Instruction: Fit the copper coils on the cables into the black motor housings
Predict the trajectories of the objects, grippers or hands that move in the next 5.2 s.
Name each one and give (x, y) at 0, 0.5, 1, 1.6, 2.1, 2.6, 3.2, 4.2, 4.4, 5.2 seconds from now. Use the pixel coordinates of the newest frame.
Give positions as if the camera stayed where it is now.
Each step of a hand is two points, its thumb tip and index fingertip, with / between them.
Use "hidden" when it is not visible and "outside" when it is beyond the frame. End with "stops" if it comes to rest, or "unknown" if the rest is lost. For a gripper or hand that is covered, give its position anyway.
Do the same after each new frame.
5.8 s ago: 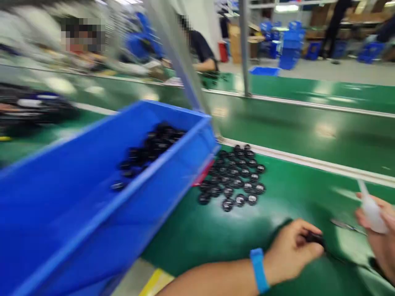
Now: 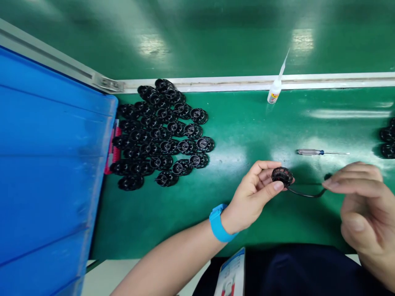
black motor housing with cable: (282, 176) (284, 181) (281, 183) (279, 188) (277, 191) (277, 193) (279, 195) (283, 186) (284, 186) (279, 185)
left hand: (288, 190)/(283, 173) (289, 189)/(282, 173) (288, 196)/(281, 177) (289, 202)/(280, 181) (288, 206)/(276, 187) (288, 210)/(275, 188) (289, 205)/(279, 187) (289, 196)/(288, 172) (298, 212)/(287, 168) (294, 206)/(284, 170)

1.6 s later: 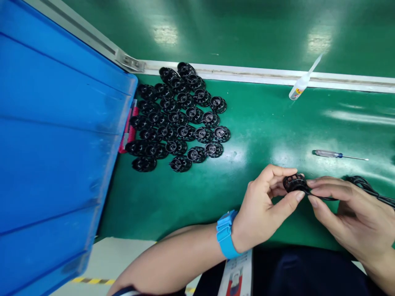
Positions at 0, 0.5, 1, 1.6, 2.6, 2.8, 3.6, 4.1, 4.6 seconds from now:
black motor housing with cable: (295, 183) (293, 187) (293, 188) (295, 191) (301, 182) (301, 182) (296, 180) (288, 174) (286, 171)
left hand: (307, 198)/(297, 177) (305, 202)/(293, 183) (305, 207)/(291, 183) (308, 201)/(295, 183) (311, 191)/(306, 168) (319, 209)/(305, 165) (312, 203)/(301, 166) (295, 191)/(292, 162) (294, 184)/(289, 157)
right hand: (311, 196)/(313, 197) (308, 200)/(312, 198) (307, 201)/(311, 198) (309, 199)/(315, 203) (311, 199)/(318, 205) (313, 199)/(318, 205) (307, 198)/(318, 193) (296, 200)/(299, 178) (297, 207)/(295, 173)

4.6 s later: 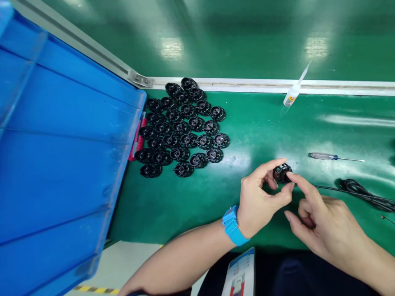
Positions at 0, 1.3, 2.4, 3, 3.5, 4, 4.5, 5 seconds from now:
black motor housing with cable: (282, 173) (280, 172) (282, 179) (283, 176) (281, 178) stops
small clear-handled screwdriver: (331, 157) (331, 157) (331, 157) (331, 157) (331, 157) (331, 152) (352, 199) (345, 215)
left hand: (290, 186)/(285, 160) (288, 187)/(285, 162) (292, 195)/(294, 172) (293, 190)/(290, 166) (290, 193)/(290, 169) (290, 196)/(289, 169) stops
right hand: (293, 209)/(290, 175) (295, 191)/(284, 173) (288, 193)/(287, 181) (288, 197)/(291, 181) (288, 197)/(286, 181) (347, 158)/(344, 156) (314, 197)/(330, 199) (308, 201)/(315, 209)

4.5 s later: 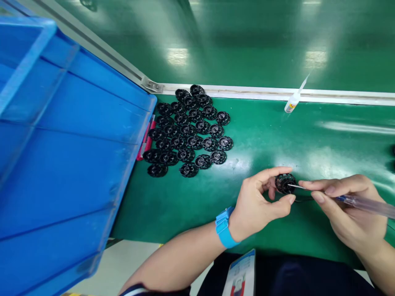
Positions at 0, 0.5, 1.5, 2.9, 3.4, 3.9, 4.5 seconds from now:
black motor housing with cable: (285, 183) (283, 181) (274, 172) hidden hidden (284, 187) (284, 193)
small clear-handled screwdriver: (349, 200) (343, 215) (324, 192) hidden hidden hidden (333, 210)
left hand: (294, 200)/(292, 171) (292, 197)/(291, 170) (287, 183)/(270, 157) unknown
right hand: (313, 198)/(328, 199) (307, 201)/(314, 208) (307, 186)/(301, 179) unknown

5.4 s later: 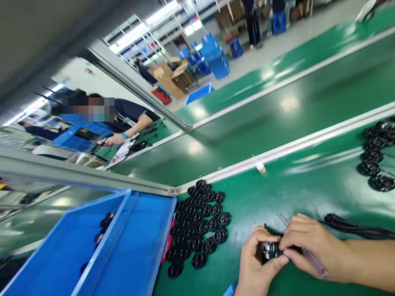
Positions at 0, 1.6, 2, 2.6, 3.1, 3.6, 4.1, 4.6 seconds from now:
black motor housing with cable: (270, 250) hidden hidden (264, 221) (265, 223) stops
small clear-handled screwdriver: (307, 254) hidden hidden (289, 219) (291, 221) (295, 223) stops

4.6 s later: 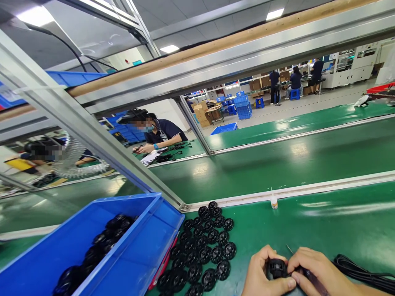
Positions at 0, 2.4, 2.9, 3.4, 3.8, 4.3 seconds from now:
black motor housing with cable: (276, 269) hidden hidden (283, 260) (277, 254) (276, 261)
small clear-handled screwdriver: (310, 275) hidden hidden (316, 274) (312, 263) (311, 270)

